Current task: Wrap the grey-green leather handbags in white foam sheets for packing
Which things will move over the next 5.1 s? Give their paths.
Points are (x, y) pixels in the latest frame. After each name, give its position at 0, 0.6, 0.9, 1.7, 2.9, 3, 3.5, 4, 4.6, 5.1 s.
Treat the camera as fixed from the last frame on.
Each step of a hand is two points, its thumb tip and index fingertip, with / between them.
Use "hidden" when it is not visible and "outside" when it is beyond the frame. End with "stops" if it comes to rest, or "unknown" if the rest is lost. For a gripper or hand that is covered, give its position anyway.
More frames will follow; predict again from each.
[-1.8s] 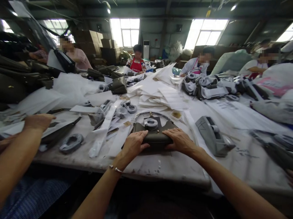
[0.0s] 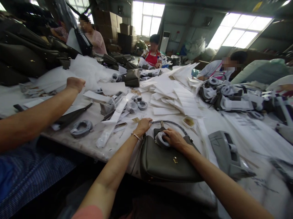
grey-green leather handbag: (170, 159) (176, 165) (180, 167) (176, 160) (172, 158) (172, 158) (172, 155) (172, 157) (171, 156) (173, 154)
coiled wrapped shoulder strap: (163, 139) (158, 132) (165, 135) (162, 127) (164, 114) stops
left hand: (151, 124)/(153, 121) (155, 127)/(157, 127) (148, 121)/(149, 123) (153, 128)/(157, 124) (169, 172)/(177, 159) (166, 166)/(176, 159) (172, 184)/(178, 166) (180, 181)/(183, 171) (177, 176)/(182, 171) (178, 176)/(183, 170)
right hand: (164, 136)/(162, 134) (158, 130)/(154, 127) (164, 133)/(161, 132) (165, 124)/(163, 122) (191, 187)/(178, 155) (188, 180)/(176, 154) (171, 179)/(173, 151) (182, 177)/(174, 151) (184, 122)/(184, 122) (179, 159)/(177, 160)

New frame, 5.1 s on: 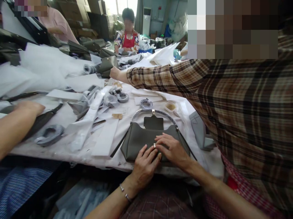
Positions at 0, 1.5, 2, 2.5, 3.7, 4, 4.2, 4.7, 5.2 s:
grey-green leather handbag: (155, 141) (153, 140) (153, 140) (153, 140) (153, 148) (153, 152) (153, 154) (155, 145) (155, 145)
white foam sheet: hidden (170, 83) (168, 82) (167, 84) (159, 138) (157, 138) (156, 139) stops
left hand: (157, 161)/(163, 155) (154, 150)/(160, 144) unknown
right hand: (157, 146)/(155, 147) (161, 131)/(156, 130) (163, 88)/(164, 90) (169, 80)/(169, 79) (160, 155)/(156, 151) (162, 149)/(159, 152) (160, 153)/(154, 151) (160, 159)/(154, 152) (160, 152)/(155, 147)

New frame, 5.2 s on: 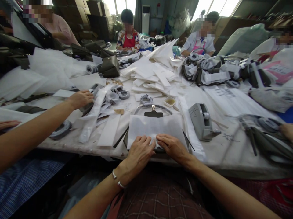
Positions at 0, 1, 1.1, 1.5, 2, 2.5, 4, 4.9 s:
grey-green leather handbag: (155, 137) (155, 137) (155, 137) (155, 137) (155, 137) (155, 130) (155, 132) (153, 127)
white foam sheet: (156, 131) (155, 129) (155, 128) (156, 129) (153, 134) (152, 133) (155, 135) (152, 140)
left hand: (153, 151)/(155, 143) (159, 142)/(156, 142) (154, 137)/(156, 136) (153, 138)/(157, 135) (147, 131)/(150, 131) (155, 125)/(154, 126) (151, 123)/(148, 125) (144, 119)/(144, 113)
right hand: (159, 142)/(154, 138) (157, 142)/(155, 139) (158, 140)/(156, 138) (158, 141)/(155, 138) (152, 125)/(152, 128) (156, 127)/(154, 128) (163, 112)/(160, 110) (152, 122)/(154, 124)

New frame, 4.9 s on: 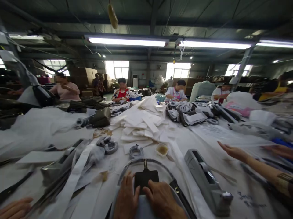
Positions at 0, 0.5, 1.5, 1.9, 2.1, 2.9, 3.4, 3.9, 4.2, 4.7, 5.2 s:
grey-green leather handbag: (147, 198) (148, 208) outside outside outside outside outside outside outside outside outside
left hand: (135, 182)/(135, 172) (136, 187)/(136, 169) (135, 200)/(141, 204) outside outside outside outside outside outside outside outside
right hand: (146, 186)/(149, 190) (153, 174)/(153, 170) outside/(148, 203) outside/(149, 207) (153, 218)/(149, 207) outside outside (165, 216)/(162, 218) outside outside (198, 202)/(201, 206)

